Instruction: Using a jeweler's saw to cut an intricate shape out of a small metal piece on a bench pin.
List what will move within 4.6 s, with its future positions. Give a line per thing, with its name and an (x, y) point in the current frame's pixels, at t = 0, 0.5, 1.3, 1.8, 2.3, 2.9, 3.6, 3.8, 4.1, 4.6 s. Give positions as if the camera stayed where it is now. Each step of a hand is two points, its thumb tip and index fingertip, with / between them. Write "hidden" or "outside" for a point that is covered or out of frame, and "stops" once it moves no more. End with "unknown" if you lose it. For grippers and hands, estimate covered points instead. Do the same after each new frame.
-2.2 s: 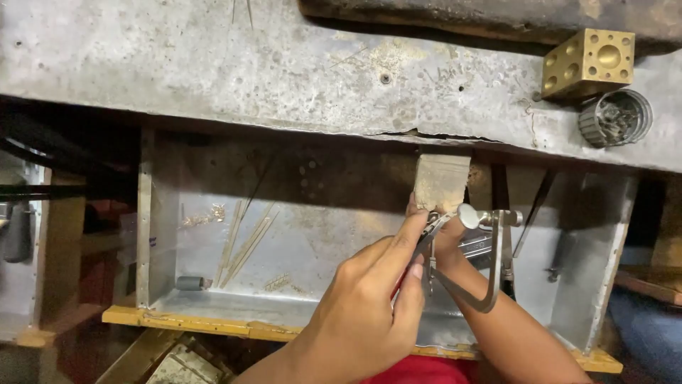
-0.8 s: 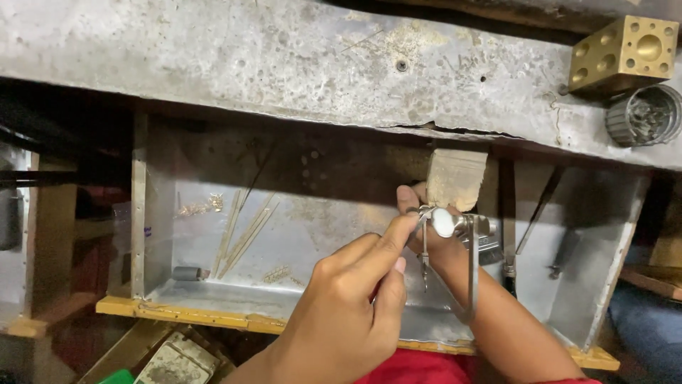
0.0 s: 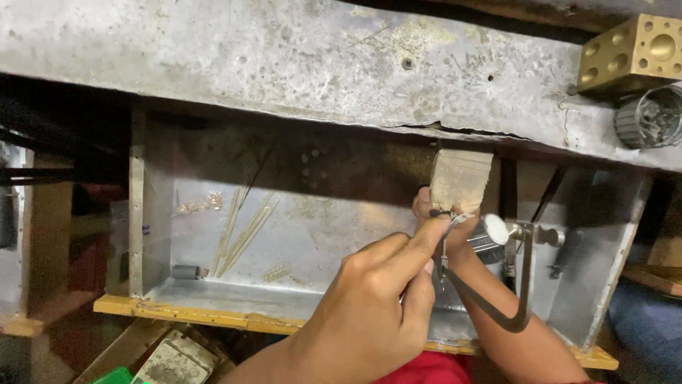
jeweler's saw: (527, 252) (517, 256) (520, 250) (511, 232) (470, 190) (484, 222) (489, 259) (509, 262) (526, 251) (534, 261)
red-handled pliers: hidden hidden (408, 273) (396, 265) (271, 204) (269, 229) stops
small pierced metal strip: (458, 219) (457, 219) (451, 223) (452, 223) (426, 187) (465, 225) (459, 219) stops
left hand: (422, 271)/(445, 215) (421, 271)/(445, 214) (410, 293)/(419, 230) (387, 294)/(418, 236) (294, 230)/(279, 192) (469, 224)/(460, 266) (454, 220)/(448, 259) (450, 220)/(465, 246) (452, 222)/(460, 249) (450, 222)/(424, 261)
right hand: (460, 204)/(442, 208) (466, 194)/(447, 200) (419, 192)/(432, 205) (434, 187)/(434, 188) (438, 164)/(418, 154) (425, 225)/(435, 245) (424, 212)/(448, 225) (433, 218)/(443, 226) (432, 208)/(447, 226) (439, 211)/(456, 223)

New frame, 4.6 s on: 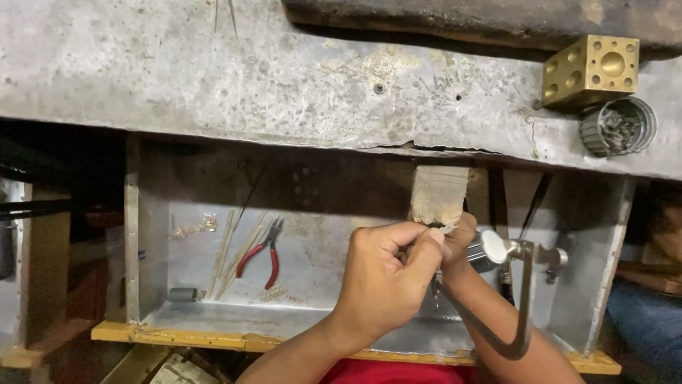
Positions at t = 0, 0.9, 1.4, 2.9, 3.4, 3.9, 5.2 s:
jeweler's saw: (527, 269) (527, 270) (495, 251) (506, 273) (498, 265) (481, 243) (464, 262)
small pierced metal strip: (444, 229) (442, 229) (441, 230) (444, 226) (443, 229) (442, 229) (412, 233)
left hand: (436, 236)/(413, 277) (434, 236)/(422, 272) (435, 234)/(423, 274) (433, 236)/(448, 260) (433, 236)/(448, 259) (434, 234)/(450, 262) (418, 240)/(407, 289)
right hand: (431, 223)/(449, 234) (444, 218)/(451, 223) (448, 213)/(445, 219) (432, 206)/(446, 226) (427, 207)/(447, 230) (448, 200)/(447, 216) (392, 220)/(425, 230)

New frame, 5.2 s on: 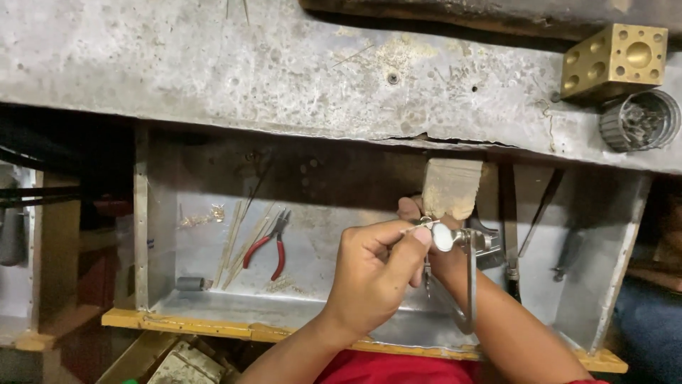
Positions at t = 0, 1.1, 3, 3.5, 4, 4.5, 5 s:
jeweler's saw: (471, 256) (516, 278) (511, 271) (477, 245) (499, 265) (470, 243) (489, 250)
small pierced metal strip: (421, 225) (447, 223) (450, 222) (446, 222) (453, 221) (442, 220) (453, 221)
left hand: (427, 232)/(414, 282) (443, 225)/(461, 255) (446, 224)/(464, 250) (446, 223)/(454, 267) (447, 222)/(463, 251) (441, 222)/(451, 264) (443, 224)/(453, 260)
right hand: (399, 213)/(432, 224) (444, 233)/(445, 243) (442, 209)/(450, 215) (434, 203)/(445, 213) (460, 193)/(452, 205) (427, 204)/(445, 213) (422, 208)/(448, 220)

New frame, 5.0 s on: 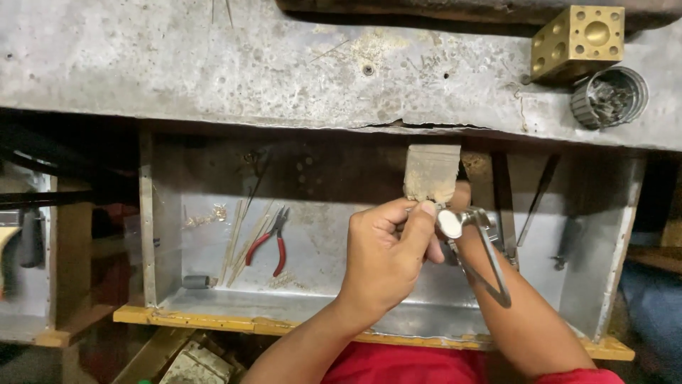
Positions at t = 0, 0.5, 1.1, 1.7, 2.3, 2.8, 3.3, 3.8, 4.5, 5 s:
jeweler's saw: (486, 239) (476, 247) (491, 248) (500, 253) (509, 248) (495, 240) (509, 251) (484, 242) (487, 251) (507, 262)
small pierced metal strip: (437, 205) (415, 206) (416, 199) (410, 191) (414, 195) (414, 195) (414, 196) (412, 194) (415, 195) (416, 200)
left hand: (428, 208)/(439, 243) (405, 201)/(414, 233) (408, 188)/(414, 227) (406, 179)/(411, 217) (404, 184)/(402, 220) (406, 187)/(403, 221) (405, 185)/(399, 221) (407, 185)/(402, 222) (409, 186)/(402, 219) (405, 193)/(397, 225)
right hand: (419, 201)/(444, 212) (430, 194)/(441, 200) (436, 196)/(441, 207) (440, 211)/(443, 220) (436, 211)/(438, 218) (434, 211)/(436, 218) (434, 211)/(434, 218) (430, 210)/(430, 216) stops

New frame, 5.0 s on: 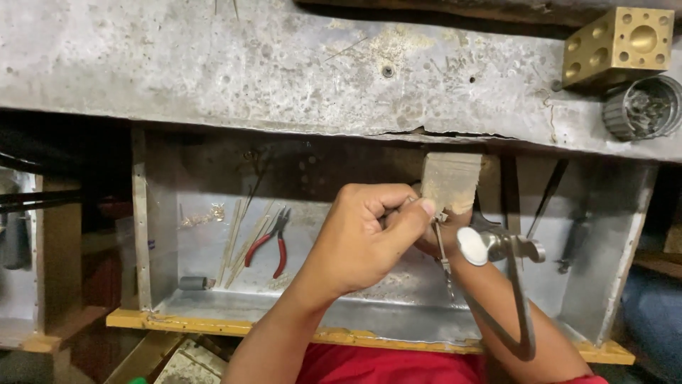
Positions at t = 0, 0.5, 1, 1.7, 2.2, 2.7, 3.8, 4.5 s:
jeweler's saw: (513, 266) (516, 269) (495, 254) (525, 297) (535, 306) (548, 311) (552, 313) (497, 249)
red-handled pliers: (273, 237) (273, 237) (273, 237) (273, 237) (271, 243) (288, 243) (439, 274) (424, 247)
small pierced metal strip: (438, 213) (439, 214) (439, 212) (421, 239) (424, 233) (433, 234) (437, 238) (419, 212)
left hand: (426, 204)/(417, 239) (424, 205)/(417, 241) (424, 205)/(416, 241) (408, 246)/(405, 272) (295, 254)/(280, 247) (291, 256)/(287, 256) (412, 292)/(434, 248) (409, 286)/(416, 221)
right hand: (436, 209)/(434, 211) (438, 211)/(436, 211) (445, 205)/(441, 204) (433, 234)/(429, 230) (442, 243)/(441, 246) (456, 244)/(447, 240) (459, 243)/(450, 243) (416, 223)/(433, 240)

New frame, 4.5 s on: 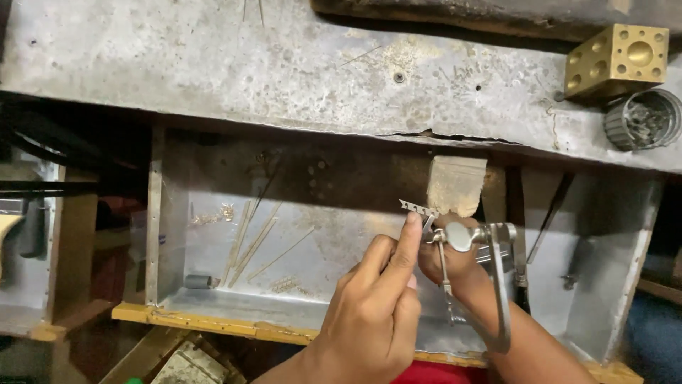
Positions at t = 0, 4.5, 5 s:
jeweler's saw: (496, 254) (503, 258) (504, 268)
right hand: (416, 225)/(433, 244) (440, 207)/(433, 214) (447, 206)/(441, 211)

